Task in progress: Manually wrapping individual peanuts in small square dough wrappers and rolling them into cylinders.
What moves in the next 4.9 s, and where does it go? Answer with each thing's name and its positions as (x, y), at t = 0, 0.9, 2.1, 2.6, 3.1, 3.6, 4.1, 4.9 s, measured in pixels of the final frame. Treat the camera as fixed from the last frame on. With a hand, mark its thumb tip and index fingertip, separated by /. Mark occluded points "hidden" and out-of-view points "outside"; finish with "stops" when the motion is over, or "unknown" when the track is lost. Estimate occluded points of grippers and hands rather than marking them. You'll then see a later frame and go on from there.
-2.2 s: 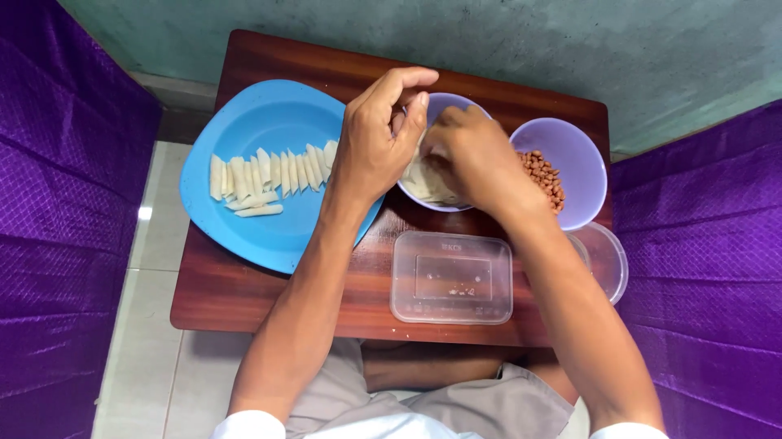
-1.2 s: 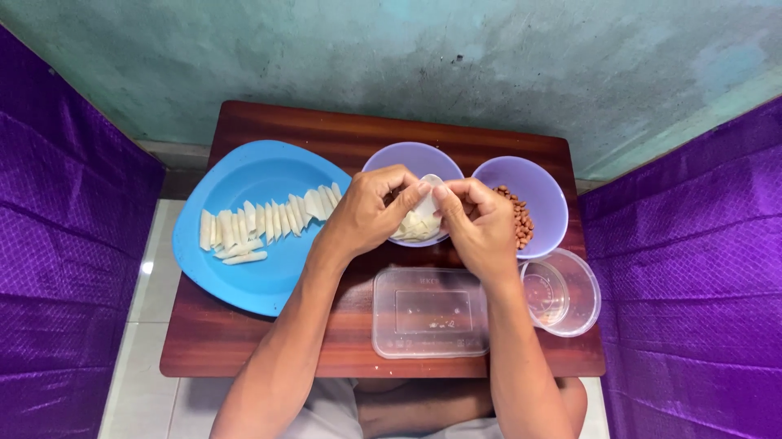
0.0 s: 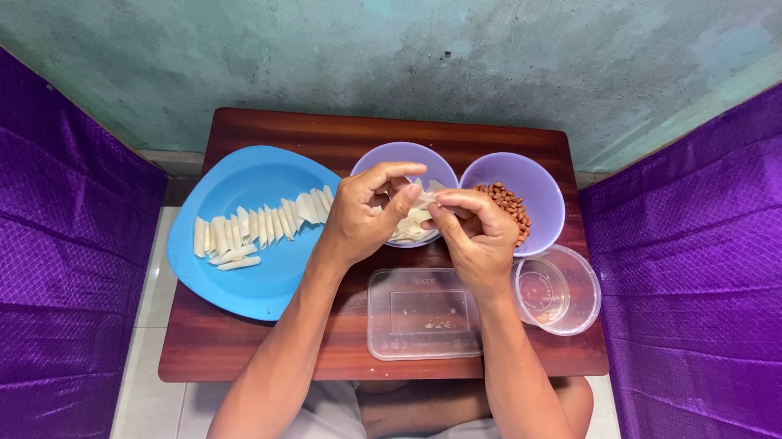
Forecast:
small square dough wrapper: (428, 201) (428, 200) (430, 315) (443, 304) stops
left hand: (415, 187)/(422, 169) (431, 210)/(433, 182) (420, 328)/(422, 312) (453, 289)/(460, 279) (507, 200)/(522, 195) (502, 196)/(517, 189) stops
right hand: (435, 208)/(439, 199) (439, 205)/(444, 197) (443, 326)/(440, 320) (505, 299)/(495, 291) (494, 233)/(496, 204) (569, 192)/(551, 187) (520, 216)/(527, 214) (511, 209)/(500, 195)

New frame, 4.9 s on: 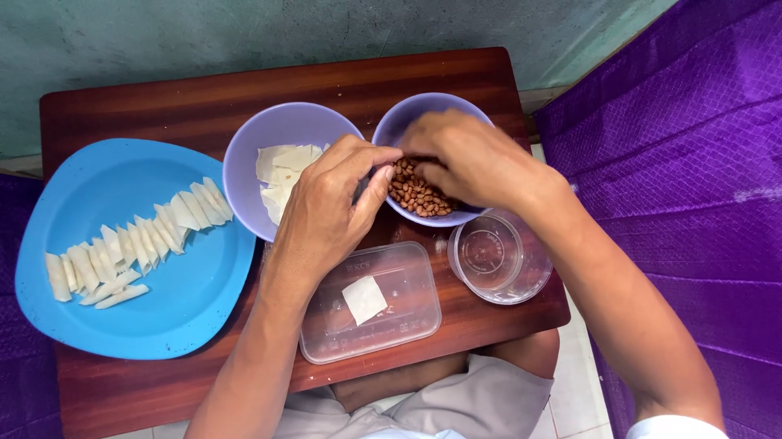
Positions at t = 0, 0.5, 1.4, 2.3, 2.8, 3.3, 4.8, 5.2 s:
left hand: (386, 170)/(401, 158) (385, 169)/(400, 157) (383, 174)/(399, 161) (355, 332)/(359, 324) (360, 331)/(360, 326) (358, 335)/(360, 331) (359, 327)/(362, 324) (358, 328)/(364, 322)
right hand: (421, 170)/(407, 154) (418, 170)/(415, 160) (406, 160)/(408, 159) (375, 324)/(365, 322) (368, 334)/(363, 328) (369, 332)/(368, 328) (373, 337)/(367, 337) (371, 334)/(366, 328)

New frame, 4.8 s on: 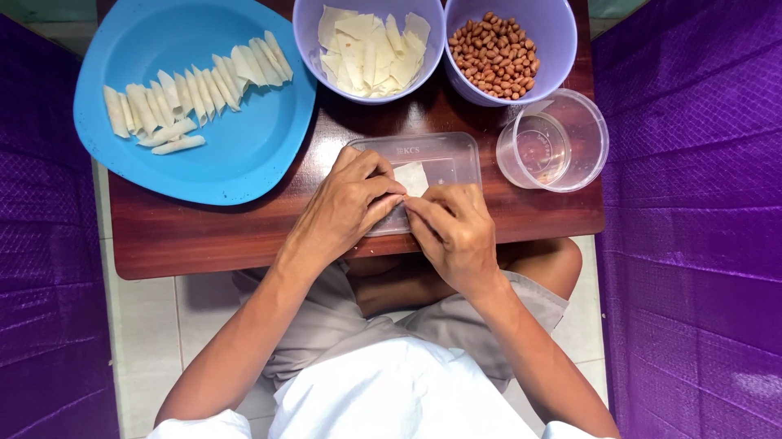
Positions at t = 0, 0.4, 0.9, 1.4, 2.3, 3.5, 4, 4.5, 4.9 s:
small square dough wrapper: (411, 180) (411, 181) (409, 178) (411, 176) (412, 175) (436, 222) (427, 226) (425, 219) (411, 219)
left hand: (398, 198)/(401, 196) (398, 196)/(404, 192) (402, 196)/(403, 195) (401, 193)/(403, 188) (403, 190)/(402, 187) (437, 224)/(450, 208) (427, 221)/(433, 221) (427, 217)/(435, 212) (418, 226)/(416, 215)
right hand: (412, 206)/(407, 204) (411, 202)/(407, 197) (411, 191)/(412, 192) (410, 193)/(412, 192) (412, 191)/(413, 188) (443, 217)/(443, 213) (435, 225)/(436, 220) (433, 221)/(425, 216) (420, 225)/(413, 212)

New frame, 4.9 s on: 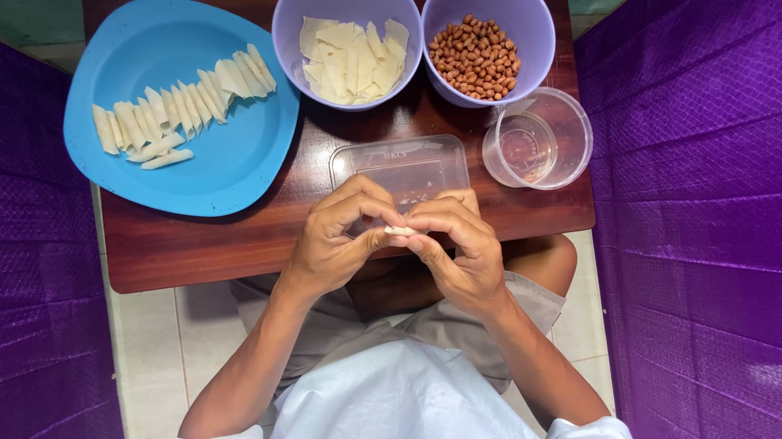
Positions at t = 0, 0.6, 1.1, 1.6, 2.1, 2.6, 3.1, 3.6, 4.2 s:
small square dough wrapper: (400, 230) (402, 224) (405, 215) (391, 217) (393, 222) (394, 217) (389, 224) (378, 240) (145, 225)
left hand: (407, 237)/(405, 226) (403, 226)/(401, 217) (400, 226)/(408, 211) (394, 224)/(392, 211) (398, 226)/(392, 216) (400, 226)/(396, 215) (400, 231)/(386, 214) (391, 256)/(391, 236) (171, 227)/(157, 213)
right hand: (409, 236)/(402, 223) (398, 233)/(403, 214) (412, 222)/(399, 229) (404, 230)/(403, 206) (416, 215)/(400, 219) (405, 225)/(404, 219) (401, 238)/(393, 228) (384, 247)/(379, 243) (163, 222)/(156, 220)

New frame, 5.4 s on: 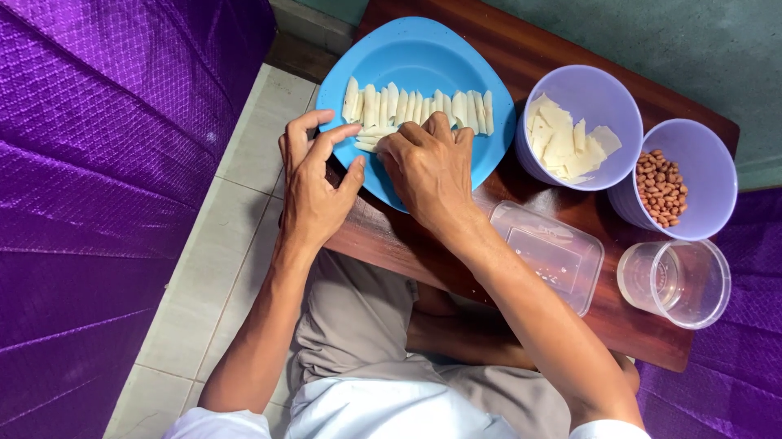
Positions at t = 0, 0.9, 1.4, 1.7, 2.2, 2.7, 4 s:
small square dough wrapper: hidden hidden (631, 155) (604, 221) (559, 268) (554, 267) (552, 279)
left hand: (363, 160)/(360, 126) (648, 78)/(677, 51) (645, 129)/(650, 133) (612, 213)/(627, 205) (567, 272)/(568, 259) (550, 280)/(556, 235) (550, 282)/(561, 261)
right hand: (389, 150)/(388, 152) (611, 150)/(613, 133) (644, 158)/(658, 126) (614, 219)/(621, 196) (568, 272)/(581, 248) (572, 275)/(571, 264) (551, 281)/(549, 277)

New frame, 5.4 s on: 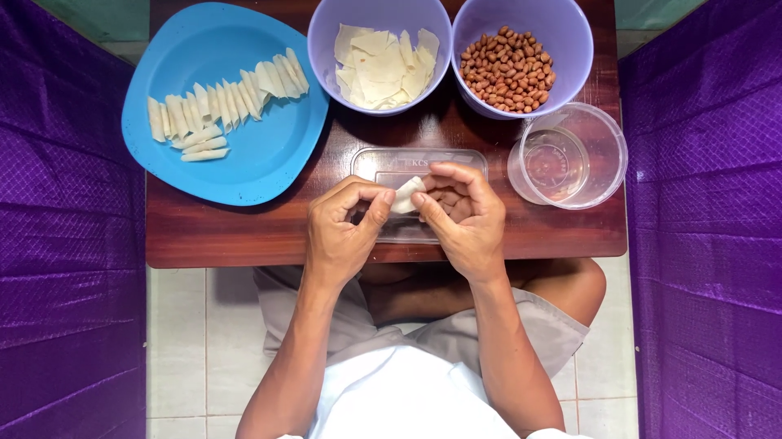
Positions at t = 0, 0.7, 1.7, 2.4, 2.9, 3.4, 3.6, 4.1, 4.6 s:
small square dough wrapper: (407, 195) (404, 195) (415, 203) (420, 193) (422, 195) (426, 171) stops
left hand: (393, 193)/(399, 196) (400, 195)/(398, 185) (426, 249)/(399, 163) (416, 209)/(412, 201) (413, 211)/(407, 193) (475, 79)/(485, 77) (474, 69)/(488, 62) (478, 65)/(494, 52) (481, 67)/(492, 54)
right hand: (417, 196)/(432, 164) (413, 198)/(418, 191) (437, 198)/(440, 188) (431, 196)/(433, 193) (439, 199)/(435, 197) (494, 104)/(493, 61) (503, 72)/(500, 47) (543, 77)/(541, 76) (536, 85)/(535, 82)

